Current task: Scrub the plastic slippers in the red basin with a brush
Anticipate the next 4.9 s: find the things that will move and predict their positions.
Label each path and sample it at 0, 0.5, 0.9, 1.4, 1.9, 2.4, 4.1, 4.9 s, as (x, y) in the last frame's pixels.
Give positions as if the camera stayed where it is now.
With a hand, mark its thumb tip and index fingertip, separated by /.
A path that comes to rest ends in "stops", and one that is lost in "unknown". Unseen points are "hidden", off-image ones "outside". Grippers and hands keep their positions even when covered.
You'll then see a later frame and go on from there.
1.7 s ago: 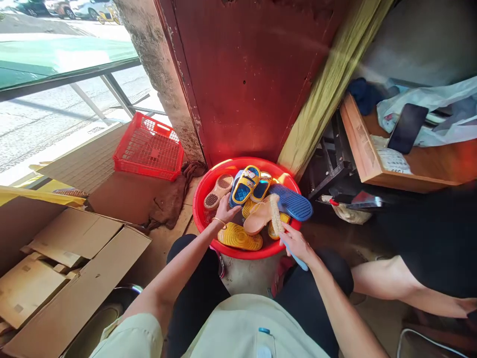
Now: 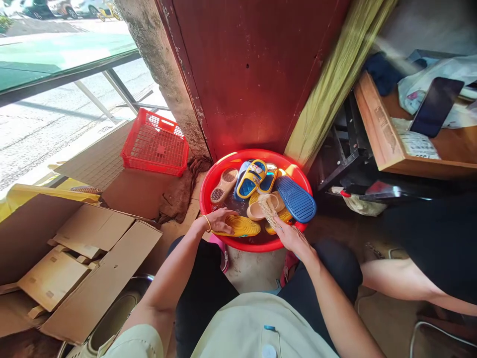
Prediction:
scrub brush with light blue handle: (271, 213) (280, 214) (281, 216) (253, 215) (240, 218) (271, 176) (277, 193) (273, 202)
yellow and teal cartoon slipper: (238, 227) (239, 224) (220, 202) (237, 200) (229, 186) (246, 199) (265, 194) (257, 191)
left hand: (232, 234)/(239, 218) (230, 236)/(234, 214) (216, 207)/(222, 198) (227, 195)/(245, 201) (219, 190)/(235, 188) (237, 195)/(256, 202) (258, 187)/(256, 182) (227, 199)/(218, 193)
right hand: (277, 228)/(274, 216) (288, 228)/(285, 219) (288, 230)/(285, 221) (266, 235)/(260, 218) (250, 238)/(244, 223) (267, 196)/(267, 183) (283, 210)/(280, 198) unknown

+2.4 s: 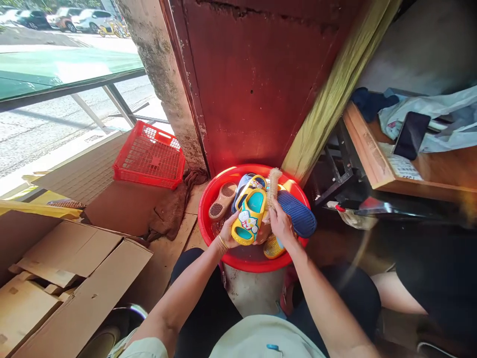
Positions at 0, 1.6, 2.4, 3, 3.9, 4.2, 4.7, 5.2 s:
scrub brush with light blue handle: (274, 193) (278, 210) (273, 219) (270, 224) (273, 203) (266, 214) (273, 219) (275, 218)
yellow and teal cartoon slipper: (249, 217) (267, 211) (259, 209) (259, 209) hidden hidden hidden hidden
tan flip-flop: (222, 201) (222, 201) (224, 205) (238, 198) (260, 214) stops
left hand: (239, 212)/(258, 219) (260, 204)/(256, 198) (226, 215)/(217, 209) (234, 218)/(223, 200) (250, 236)/(245, 217) stops
right hand: (270, 213)/(269, 200) (286, 227)/(281, 215) unknown

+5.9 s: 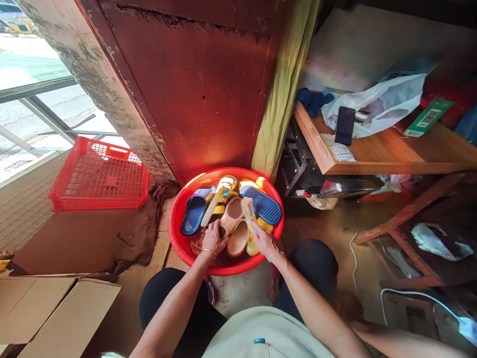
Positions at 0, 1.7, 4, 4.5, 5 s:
scrub brush with light blue handle: (250, 215) (254, 201) (258, 208) (253, 211) (253, 217)
tan flip-flop: (230, 216) (220, 218) (204, 202) (216, 203) (216, 203)
left hand: (227, 238)/(221, 221) (212, 226)/(221, 221) (203, 206)/(201, 204) (226, 226)/(227, 220) (226, 224)/(225, 222)
right hand: (254, 235)/(252, 222) (255, 222)/(251, 210) (262, 221)/(261, 211) (255, 223)/(254, 215) (258, 228)/(255, 219)

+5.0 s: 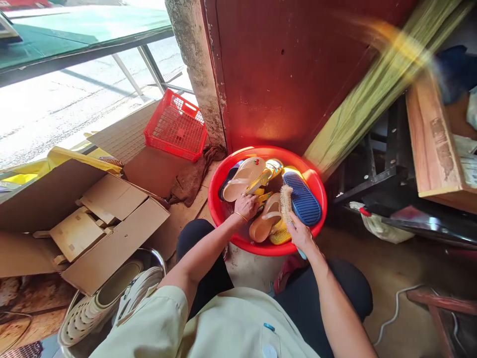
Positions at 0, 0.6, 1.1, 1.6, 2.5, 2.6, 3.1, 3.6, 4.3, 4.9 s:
scrub brush with light blue handle: (287, 209) (282, 200) (262, 205) (259, 208) (275, 216) (284, 209) (301, 197) (307, 197) (301, 202) (296, 206)
yellow and teal cartoon slipper: (260, 199) (260, 199) (259, 185) (265, 194) (258, 206) (251, 198) (252, 212) stops
yellow and teal cartoon slipper: (280, 233) (280, 233) (280, 233) (280, 233) (280, 233) (280, 233) (280, 233) (280, 233) (291, 225) (274, 222)
left hand: (257, 204)/(258, 201) (257, 201)/(258, 195) (242, 186)/(248, 187) (246, 189)/(250, 193) (252, 188)/(253, 189) (246, 186)/(247, 187) (165, 180)/(155, 168) (238, 208)/(240, 203) (288, 227)/(282, 220) (262, 214)/(260, 213)
right hand: (289, 222)/(288, 212) (284, 221)/(282, 208) (275, 228)/(268, 215) (279, 227)/(270, 215) (289, 225)/(272, 214) (304, 227)/(288, 216) (306, 218)/(303, 205) (308, 214)/(308, 203) (306, 221)/(304, 209) (303, 228)/(298, 214)

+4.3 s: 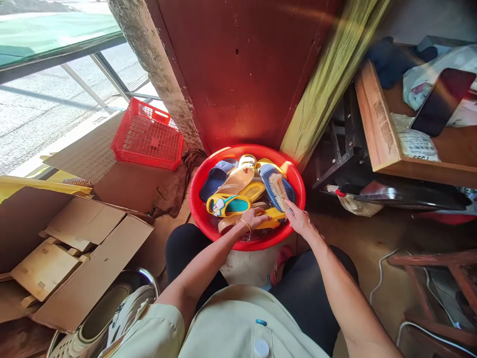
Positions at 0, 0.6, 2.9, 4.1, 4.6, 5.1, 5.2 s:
scrub brush with light blue handle: (280, 194) (276, 199) (261, 220) (268, 211) (270, 211) (271, 209) (273, 206)
yellow and teal cartoon slipper: (269, 217) (248, 217) (252, 217) (251, 223) (249, 216) stops
left hand: (270, 220)/(265, 214) (243, 211)/(242, 211) (247, 226)/(245, 213) (252, 229)/(256, 219) (255, 201)/(248, 190) (251, 204)/(246, 193) (250, 206)/(245, 191)
right hand: (287, 211)/(284, 200) (284, 218)/(278, 205) (270, 243)/(262, 226) (272, 225)/(268, 215) (273, 222)/(270, 215) (275, 220)/(273, 212) (275, 215)/(274, 207)

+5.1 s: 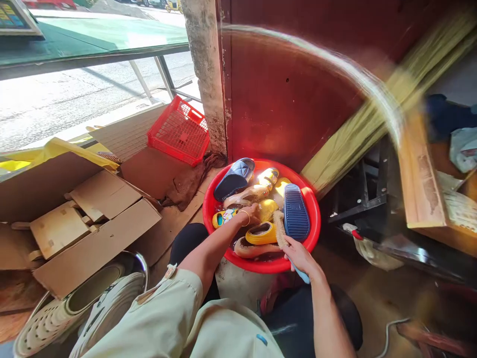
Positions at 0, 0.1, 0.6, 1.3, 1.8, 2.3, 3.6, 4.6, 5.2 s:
scrub brush with light blue handle: (282, 233) (284, 230) (251, 212) (288, 224) (283, 217) (284, 219) (261, 235) (278, 220) (283, 231)
yellow and blue child's slipper: (265, 210) (264, 211) (264, 212) (264, 214) (259, 218) (264, 223) (262, 215) (256, 212) (258, 209)
right hand: (284, 245)/(283, 236) (285, 240)/(285, 231) (261, 235)/(254, 219) (286, 236)/(290, 228) (285, 237)/(282, 226) (285, 238)/(282, 226) (258, 255)/(256, 241) (282, 234)/(280, 226) (283, 241)/(285, 233)

